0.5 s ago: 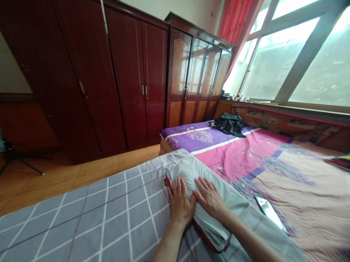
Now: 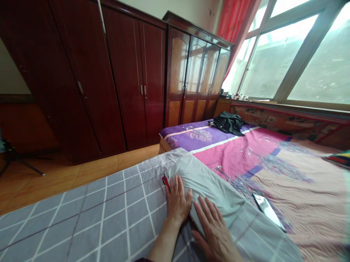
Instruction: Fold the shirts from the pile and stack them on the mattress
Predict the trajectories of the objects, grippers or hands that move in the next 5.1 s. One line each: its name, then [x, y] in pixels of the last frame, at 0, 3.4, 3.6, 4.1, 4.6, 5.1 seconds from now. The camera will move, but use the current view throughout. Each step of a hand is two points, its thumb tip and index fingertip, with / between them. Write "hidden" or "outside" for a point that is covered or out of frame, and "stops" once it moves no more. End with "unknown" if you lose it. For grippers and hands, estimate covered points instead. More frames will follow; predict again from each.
pale blue shirt: [198, 193] hidden hidden hidden hidden outside
right hand: [199, 229]/[198, 204] outside outside outside outside outside

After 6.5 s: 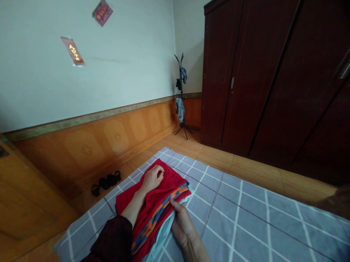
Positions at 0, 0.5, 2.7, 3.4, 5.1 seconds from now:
red shirt: [156, 191] [155, 192] [142, 205] [125, 200] [120, 215]
orange and blue striped shirt: [159, 213] [159, 213] [159, 213] [162, 204] [156, 202]
left hand: [161, 173]/[164, 173] [157, 174]/[162, 171] [166, 175]/[171, 178] [170, 177]/[175, 178] [141, 163]/[144, 161]

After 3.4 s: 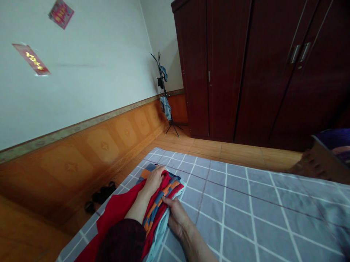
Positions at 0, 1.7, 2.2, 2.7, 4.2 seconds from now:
red shirt: [118, 209] [110, 225] hidden hidden [112, 216]
orange and blue striped shirt: [157, 202] [146, 202] hidden hidden [153, 214]
left hand: [162, 175]/[167, 175] [127, 167]/[130, 165] unknown

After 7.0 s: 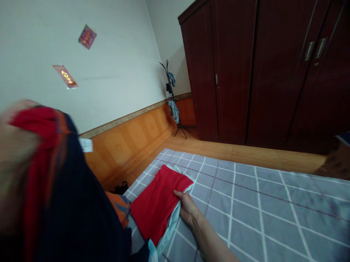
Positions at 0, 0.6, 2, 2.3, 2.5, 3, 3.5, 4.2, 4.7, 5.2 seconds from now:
red shirt: [157, 202] [157, 202] [157, 202] [157, 202] [157, 202] [157, 202] [157, 202] [157, 202] [186, 181] [187, 183]

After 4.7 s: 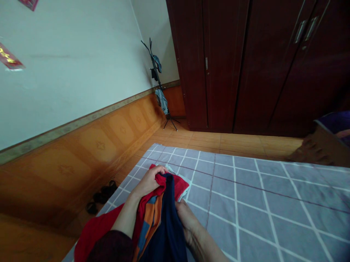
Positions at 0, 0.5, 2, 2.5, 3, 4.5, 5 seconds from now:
red shirt: [101, 227] [105, 226] hidden [66, 261] [120, 196] [111, 200] [105, 200]
orange and blue striped shirt: [150, 218] [151, 218] hidden [100, 222] [105, 213] [101, 215] [81, 226]
navy shirt: [168, 229] [168, 230] hidden [157, 249] [160, 237] [161, 233] [158, 239]
red shirt: [180, 186] [182, 187] hidden [147, 226] [154, 212] [150, 214] [141, 225]
pale blue shirt: [185, 191] [185, 191] [153, 222] [181, 182] [178, 179] [165, 172] [167, 180]
left hand: [164, 179]/[164, 178] [167, 181]/[171, 181] unknown
right hand: [164, 201]/[162, 197] [164, 198]/[161, 195] [166, 212]/[166, 201] [164, 206]/[167, 186] [166, 204]/[171, 183] [163, 207]/[166, 185] [178, 201]/[179, 181]

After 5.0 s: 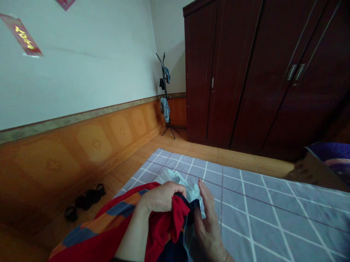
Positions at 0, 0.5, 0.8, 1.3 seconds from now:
orange and blue striped shirt: [98, 224] [102, 221] [106, 218] [110, 213]
navy shirt: [178, 247] [176, 242] [188, 219] [190, 211]
red shirt: [163, 229] [162, 225] [164, 222] [163, 220]
right hand: [194, 208]/[196, 187] [187, 204]/[184, 200] [190, 199]/[184, 201] [193, 194]/[192, 194]

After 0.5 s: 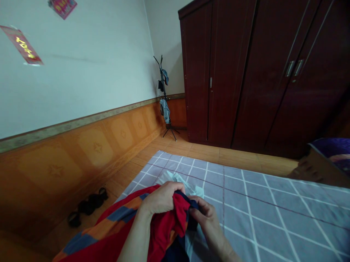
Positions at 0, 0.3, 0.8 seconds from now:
orange and blue striped shirt: [101, 228] [106, 224] [110, 219]
navy shirt: [178, 247] [189, 223] [191, 214]
right hand: [188, 208]/[185, 203] [190, 202]/[185, 204] [193, 197]/[193, 196]

